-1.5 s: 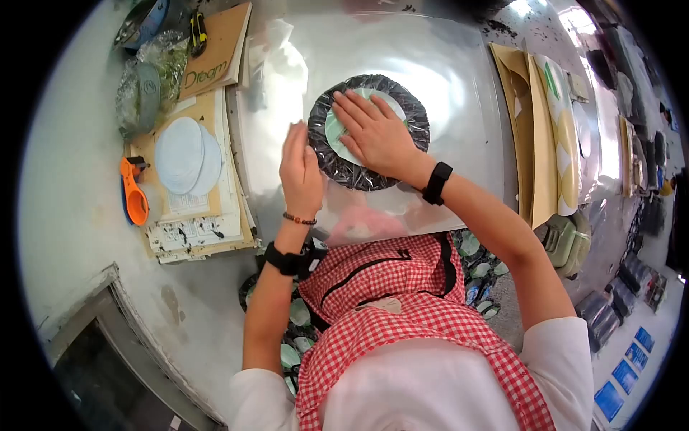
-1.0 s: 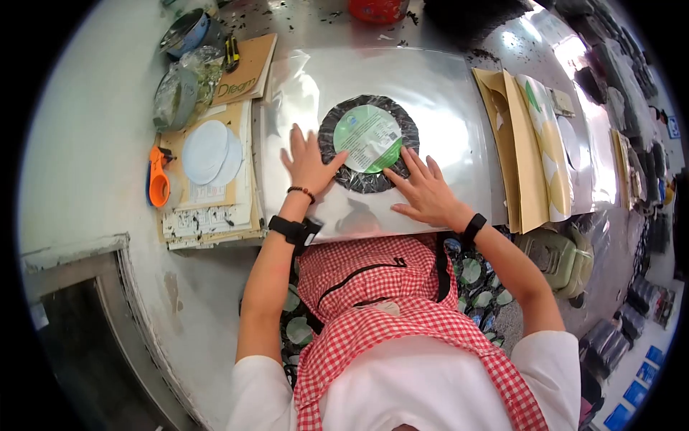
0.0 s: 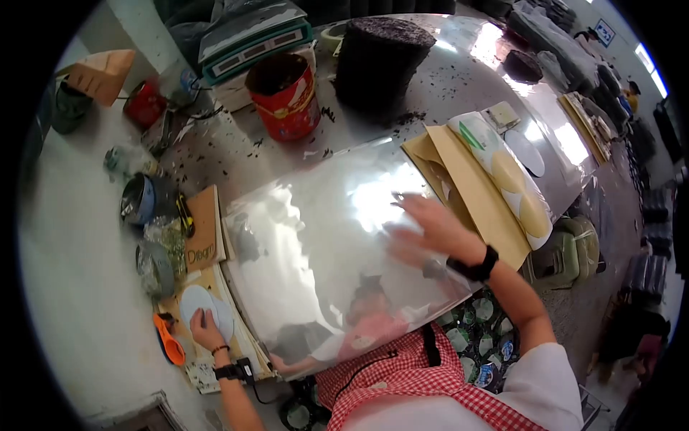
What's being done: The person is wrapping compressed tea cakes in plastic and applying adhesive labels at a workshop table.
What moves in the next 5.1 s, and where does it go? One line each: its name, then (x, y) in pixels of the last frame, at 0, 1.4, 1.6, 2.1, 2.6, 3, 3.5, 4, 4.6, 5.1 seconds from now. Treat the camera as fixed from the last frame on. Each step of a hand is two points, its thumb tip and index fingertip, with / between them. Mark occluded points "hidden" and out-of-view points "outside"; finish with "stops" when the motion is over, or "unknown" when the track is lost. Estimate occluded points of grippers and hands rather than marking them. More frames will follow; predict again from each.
dark round tea cake: (394, 32) (433, 238) (427, 260) (389, 262) (414, 226) (329, 268) (318, 271) (323, 269) (319, 263) (316, 266)
white paper disc: (198, 309) (203, 310) (195, 307) (192, 310) (337, 261) hidden hidden hidden hidden hidden
clear plastic wrapping sheet: (339, 253) (339, 253) (339, 253) (339, 253) (339, 253) (339, 253) (338, 248) (331, 237) (330, 234) (336, 236)
left hand: (206, 310)/(200, 307) (202, 304)/(192, 296) (202, 319)/(198, 316) (190, 328)/(186, 327) (348, 287)/(341, 266) (333, 338)/(326, 316) (316, 352)/(307, 349) (291, 286)/(288, 288) (332, 277)/(311, 261) (329, 262)/(318, 254)
right hand: (398, 230)/(392, 200) (478, 215)/(462, 215) (470, 234)/(456, 232) (432, 239)/(419, 236) (458, 224)/(447, 210) (356, 291)/(334, 281) (347, 304)/(329, 280) (355, 301)/(357, 291) (344, 271)/(344, 248) (330, 267)/(328, 247)

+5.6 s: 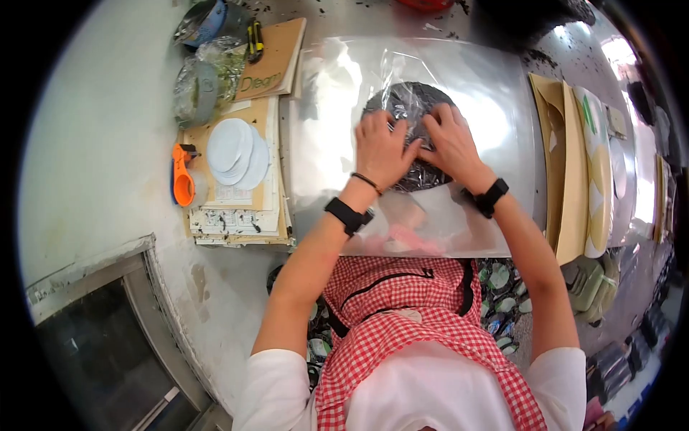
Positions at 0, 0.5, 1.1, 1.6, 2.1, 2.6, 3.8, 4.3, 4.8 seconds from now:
dark round tea cake: (412, 136) (417, 135) (418, 138) (429, 141) (427, 144) (430, 142) (421, 144) (423, 147) (413, 148)
clear plastic wrapping sheet: (412, 127) (414, 138) (409, 147) (397, 144) (379, 146) (375, 147) (399, 144) (374, 132) (365, 127)
round green adhesive label: (589, 113) (589, 113) (589, 113) (589, 113) (600, 115) (595, 116) (411, 133) (415, 133) (408, 137)
left hand: (416, 139)/(402, 120) (424, 141)/(408, 120) (434, 129)/(427, 100) (433, 136)/(441, 114) (429, 138)/(436, 117) (431, 138)/(436, 116) (429, 145)/(421, 116) (399, 127)/(391, 104) (371, 138)/(346, 115)
right hand: (421, 145)/(427, 119) (421, 140)/(422, 99) (419, 135)/(424, 105) (437, 193)/(444, 144) (593, 127)/(596, 121) (583, 122)/(593, 123) (415, 132)/(421, 104) (385, 148)/(391, 121) (452, 177)/(459, 140)

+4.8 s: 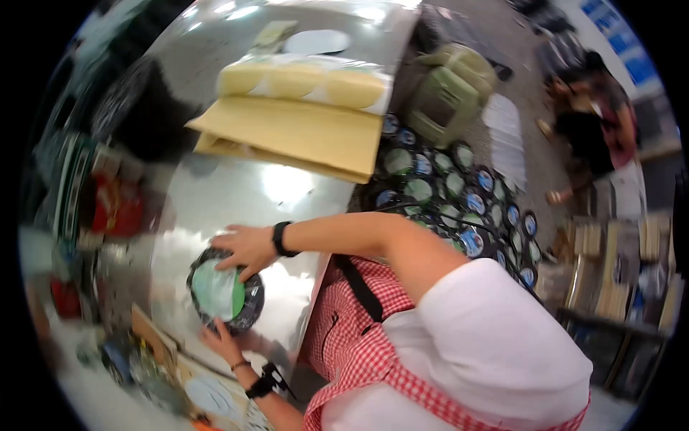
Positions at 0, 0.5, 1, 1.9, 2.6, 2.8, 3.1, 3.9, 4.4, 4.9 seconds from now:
dark round tea cake: (226, 291) outside hidden hidden hidden hidden hidden hidden hidden hidden
dark round tea cake: hidden (113, 112) (113, 112) (184, 170) (216, 286) (216, 287) (216, 289) (219, 280) (221, 281) (218, 286)
white paper disc: hidden (197, 402) (204, 391) (176, 330) hidden hidden hidden hidden hidden hidden
clear plastic wrapping sheet: (226, 291) outside hidden hidden hidden hidden hidden hidden hidden hidden
clear plastic wrapping sheet: hidden (241, 269) (241, 269) (241, 269) (241, 269) (241, 270) (239, 273) (233, 257) stops
round green adhesive label: (219, 290) outside hidden hidden hidden hidden hidden hidden hidden hidden
left hand: (216, 312)/(201, 317) outside (212, 384)/(205, 387) (198, 332)/(186, 324) (282, 359)/(268, 353) (278, 358)/(272, 360) (256, 354)/(256, 359) (239, 288)/(214, 292) (237, 291)/(214, 291) (234, 293)/(210, 299)
right hand: (243, 280)/(217, 267) (272, 285)/(238, 282) (237, 264)/(220, 250) (201, 139)/(197, 137) (251, 291)/(230, 296) (256, 305)/(229, 295) (254, 308)/(228, 298) (211, 365)/(197, 369) outside (239, 279)/(224, 262)

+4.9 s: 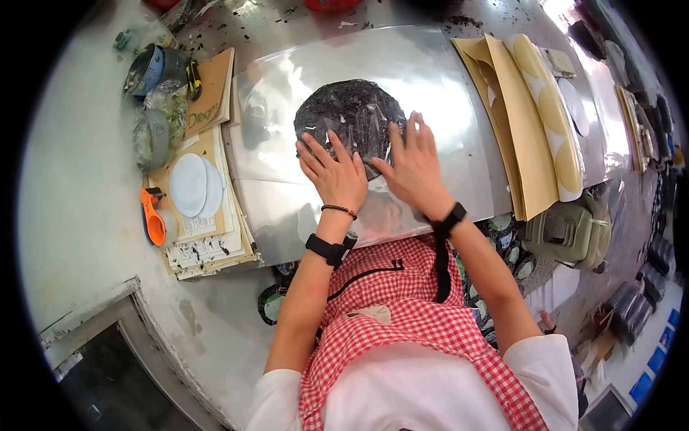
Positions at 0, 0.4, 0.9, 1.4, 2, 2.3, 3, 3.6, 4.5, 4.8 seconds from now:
clear plastic wrapping sheet: (351, 124) (347, 123) (349, 129) (354, 132) (357, 140) (349, 143) (331, 141) (324, 136) (326, 139) (337, 140)
round green adhesive label: hidden hidden hidden hidden hidden hidden hidden (587, 174) (574, 167) (631, 193)
roll of label backing paper: (549, 116) (549, 116) (549, 116) (549, 116) (549, 116) (549, 116) (550, 108) (577, 127) (550, 114) (550, 115)
left hand: (354, 152)/(327, 129) (343, 138)/(326, 125) (354, 136)/(345, 122) (353, 129)/(328, 98) (352, 127)/(343, 101) (356, 121)/(347, 96) (357, 131)/(363, 111) (357, 128)/(360, 109) (355, 129)/(359, 109) (349, 129)/(338, 98)
right hand: (381, 152)/(391, 126) (361, 133)/(354, 110) (357, 141)/(359, 113) (356, 134)/(345, 111) (352, 119)/(349, 86) (351, 127)/(346, 100) (576, 151)/(583, 140) (530, 198)/(519, 183) (561, 170)/(564, 165) (624, 209)/(623, 206)

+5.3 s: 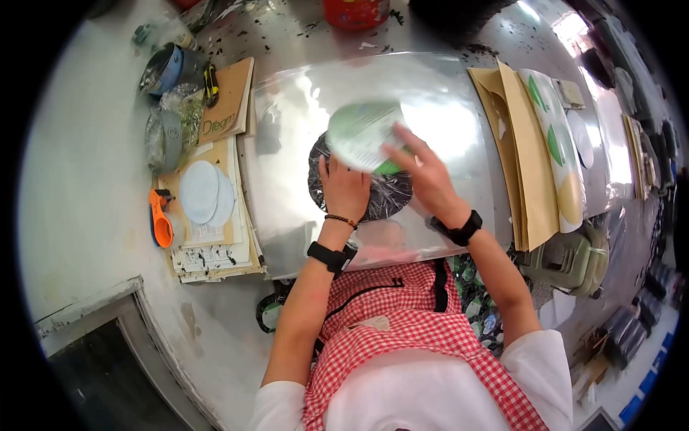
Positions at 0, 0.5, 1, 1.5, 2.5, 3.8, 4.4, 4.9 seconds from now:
dark round tea cake: outside outside outside outside outside (500, 130) (450, 112) (362, 152)
white paper disc: (199, 192) (199, 192) (199, 192) (199, 192) (197, 195) (175, 196) (368, 155) hidden
round green adhesive label: (366, 136) (353, 158) (350, 160) (348, 175) hidden hidden hidden hidden
left hand: (365, 167)/(361, 146) (374, 170)/(360, 142) (338, 166)/(325, 143) (314, 180)/(289, 163) (214, 190)/(205, 184) (163, 192)/(170, 195) (358, 209)/(351, 174) (317, 258)/(317, 236)
right hand: (407, 160)/(384, 142) (364, 162)/(360, 134) (339, 180)/(328, 151) (379, 180)/(374, 136) (474, 122)/(471, 99) (531, 149)/(517, 137) (459, 162)/(466, 134) (378, 206)/(359, 184)

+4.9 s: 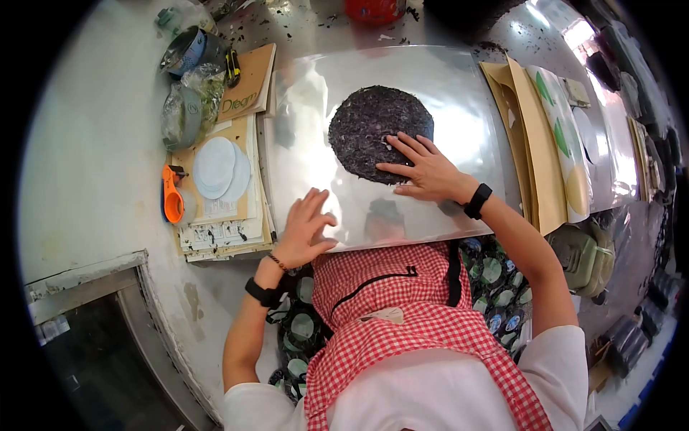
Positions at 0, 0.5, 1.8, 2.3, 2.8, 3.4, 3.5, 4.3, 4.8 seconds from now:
dark round tea cake: (381, 135) (370, 136) (369, 130) (366, 130) (371, 128) (372, 128) (374, 126) (377, 135) (390, 142)
clear plastic wrapping sheet: (379, 149) (373, 149) (369, 130) (368, 133) (370, 137) (372, 142) (373, 143) (370, 152) (360, 150)
left hand: (333, 235)/(334, 213) (327, 202)/(322, 202) (368, 137)/(353, 132) (375, 139)/(366, 126) (374, 127)/(355, 108) (373, 136)/(359, 110) (373, 119)/(351, 94) (382, 135)/(390, 116) (386, 135)/(383, 114)
right hand: (396, 185)/(379, 162) (387, 177)/(380, 159) (380, 140)/(385, 121) (376, 141)/(378, 113) (383, 148)/(370, 119) (373, 133)/(366, 103) (375, 137)/(368, 107) (392, 180)/(398, 142) (563, 136)/(564, 131)

